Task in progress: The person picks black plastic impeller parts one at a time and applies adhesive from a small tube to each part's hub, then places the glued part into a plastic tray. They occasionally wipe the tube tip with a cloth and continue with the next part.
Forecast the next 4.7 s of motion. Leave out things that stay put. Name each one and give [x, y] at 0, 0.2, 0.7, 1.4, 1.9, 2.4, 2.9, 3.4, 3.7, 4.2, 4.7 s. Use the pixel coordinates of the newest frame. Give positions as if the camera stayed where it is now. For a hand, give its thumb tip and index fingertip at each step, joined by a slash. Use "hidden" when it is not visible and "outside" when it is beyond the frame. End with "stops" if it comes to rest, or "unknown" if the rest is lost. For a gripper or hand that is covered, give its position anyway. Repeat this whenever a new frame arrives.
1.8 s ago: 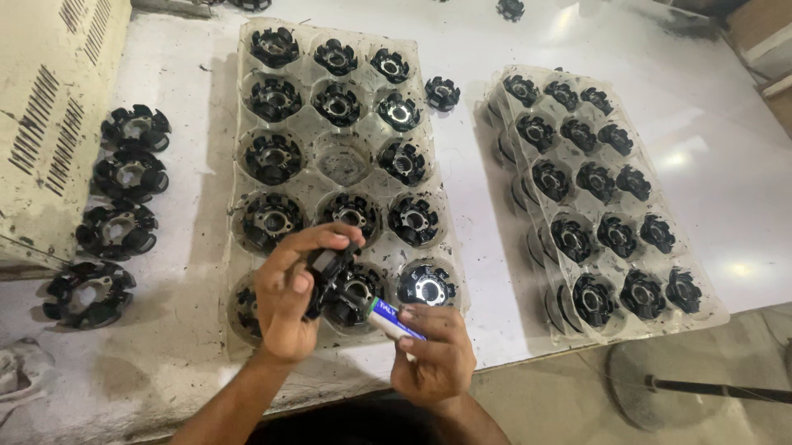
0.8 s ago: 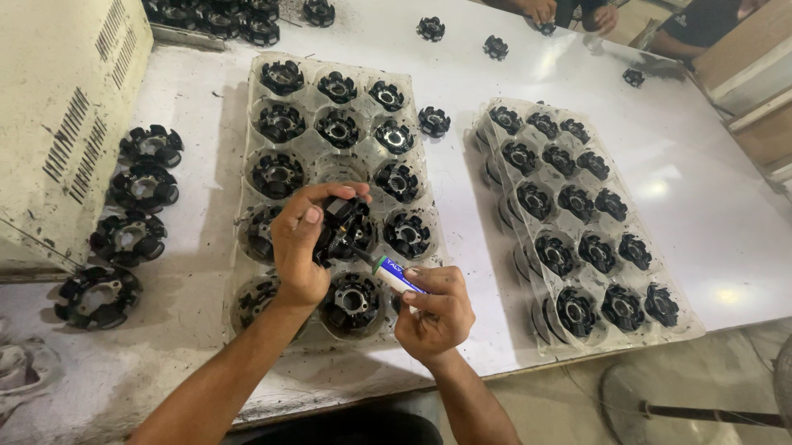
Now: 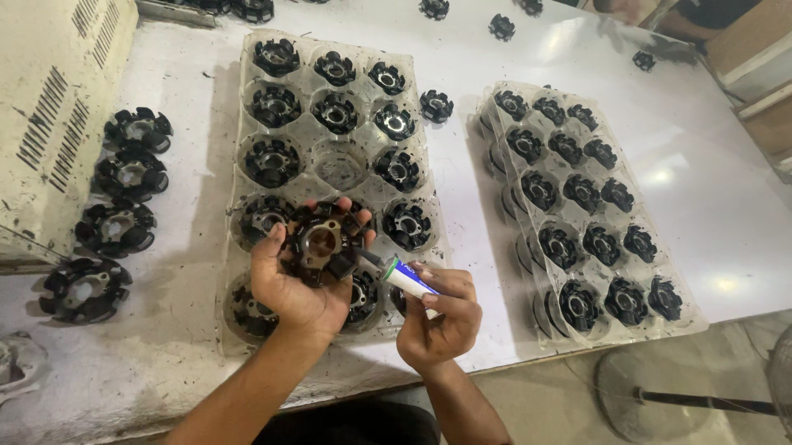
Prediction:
white and blue adhesive tube: [406, 279] [394, 286] [392, 288] [384, 286] [426, 284] [455, 288] [465, 298] [397, 312] [385, 337] stops
black impeller part: [322, 244] [323, 252] [318, 251] [313, 249] [332, 138] [342, 164] stops
black impeller part: [334, 111] [334, 111] [334, 111] [334, 111] [334, 111] [346, 111] [361, 118] [281, 241] [307, 284] [317, 282] [316, 280]
left hand: [275, 227]/[313, 203] [278, 236]/[315, 214] [276, 235]/[310, 217] [273, 230]/[310, 218] [316, 106]/[327, 106] [355, 121]/[338, 119] [373, 128]/[345, 139] [253, 258]/[269, 201] [265, 296]/[313, 260] [299, 296]/[327, 262] [295, 285]/[322, 254]
right hand: [406, 285]/[428, 296] [400, 290]/[416, 304] [401, 294]/[413, 306] [391, 292]/[405, 302] [426, 296]/[448, 300] [453, 299]/[477, 303] [466, 310]/[488, 312] [400, 328]/[427, 325] [388, 343]/[414, 352] [387, 347]/[401, 357] [389, 344]/[402, 356]

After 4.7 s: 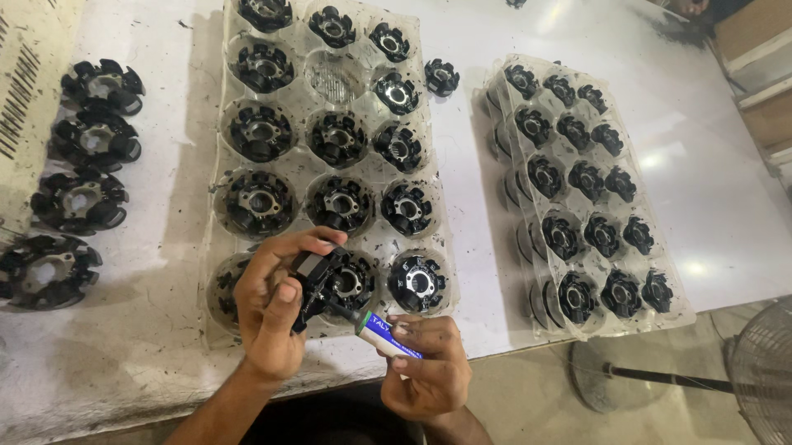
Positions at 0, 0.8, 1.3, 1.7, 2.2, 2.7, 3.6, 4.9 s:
white and blue adhesive tube: [382, 334] [385, 323] [387, 321] [427, 302] [461, 281] [472, 291] [429, 269] [433, 271]
black impeller part: [318, 283] [306, 279] [308, 278] [314, 201] [348, 79] [338, 80] stops
black impeller part: [398, 146] [398, 146] [398, 146] [398, 146] [398, 146] [401, 153] [342, 179] [378, 215]
left hand: [292, 284]/[320, 245] [245, 261]/[300, 237] [256, 255]/[307, 238] [265, 169]/[297, 169] [347, 41]/[346, 44] [397, 140]/[406, 132] [296, 170]/[328, 112] [362, 220]/[387, 173]
right hand: [388, 339]/[404, 355] [386, 331]/[405, 346] [387, 326]/[405, 342] [425, 310]/[453, 320] [463, 292]/[487, 292] [471, 302]/[495, 303] [429, 280]/[466, 283] [443, 276]/[456, 295]

